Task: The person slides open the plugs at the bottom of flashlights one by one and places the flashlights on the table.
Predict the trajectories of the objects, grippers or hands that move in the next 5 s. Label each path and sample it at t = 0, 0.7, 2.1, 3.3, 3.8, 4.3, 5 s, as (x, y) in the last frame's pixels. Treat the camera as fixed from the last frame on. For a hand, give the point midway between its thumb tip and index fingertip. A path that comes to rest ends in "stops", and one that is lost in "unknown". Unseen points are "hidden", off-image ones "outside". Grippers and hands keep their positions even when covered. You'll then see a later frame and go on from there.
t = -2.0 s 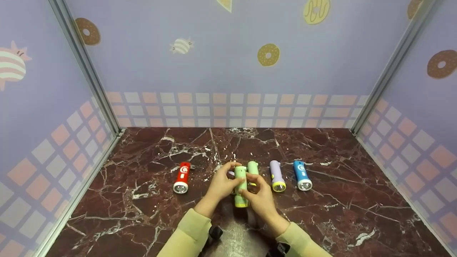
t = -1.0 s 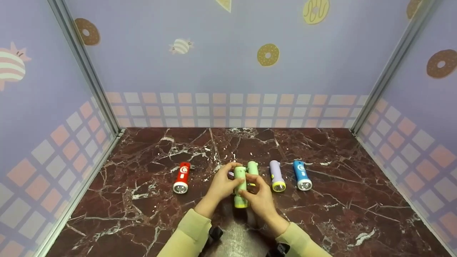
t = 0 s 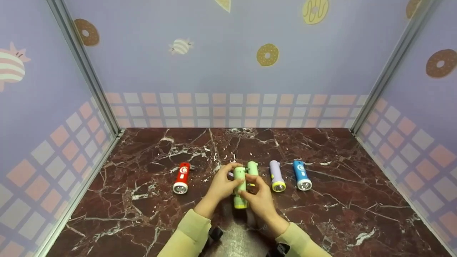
light green flashlight with yellow rim: (240, 187) (239, 187) (244, 182) (236, 176) (236, 177) (235, 177) (228, 175)
left hand: (240, 171) (240, 171) (242, 167) (233, 160) (232, 161) (232, 162) (224, 160)
right hand: (239, 180) (239, 180) (245, 175) (240, 176) (239, 178) (238, 178) (230, 176)

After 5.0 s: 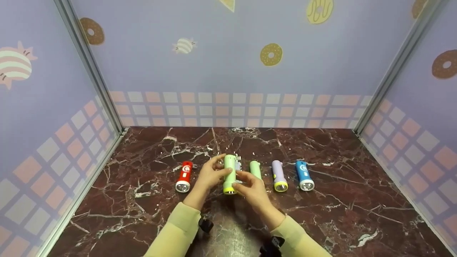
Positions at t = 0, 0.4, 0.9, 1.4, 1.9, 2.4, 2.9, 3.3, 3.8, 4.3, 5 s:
light green flashlight with yellow rim: (230, 174) (223, 173) (215, 172) (210, 173) (208, 175) (207, 176) stops
left hand: (226, 159) (220, 158) (212, 158) (207, 159) (204, 162) (203, 164) (201, 165) (201, 167) (201, 168) (202, 158) (214, 154)
right hand: (232, 175) (224, 173) (216, 172) (210, 172) (208, 173) (207, 175) (205, 175) (205, 175) (205, 174) (211, 167) (225, 161)

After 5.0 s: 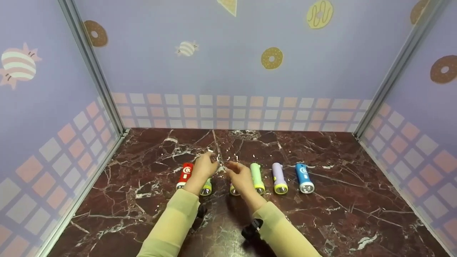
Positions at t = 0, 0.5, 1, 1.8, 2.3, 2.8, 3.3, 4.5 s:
lavender flashlight with yellow rim: (234, 180) (234, 180) (236, 178) (235, 179) (233, 178) (233, 174) (237, 173) (244, 179)
left hand: (214, 156) (225, 161) (228, 163) (232, 167) (229, 166) (229, 160) (232, 160) (240, 166)
right hand: (226, 163) (235, 166) (237, 169) (237, 174) (235, 175) (234, 172) (238, 168) (243, 173)

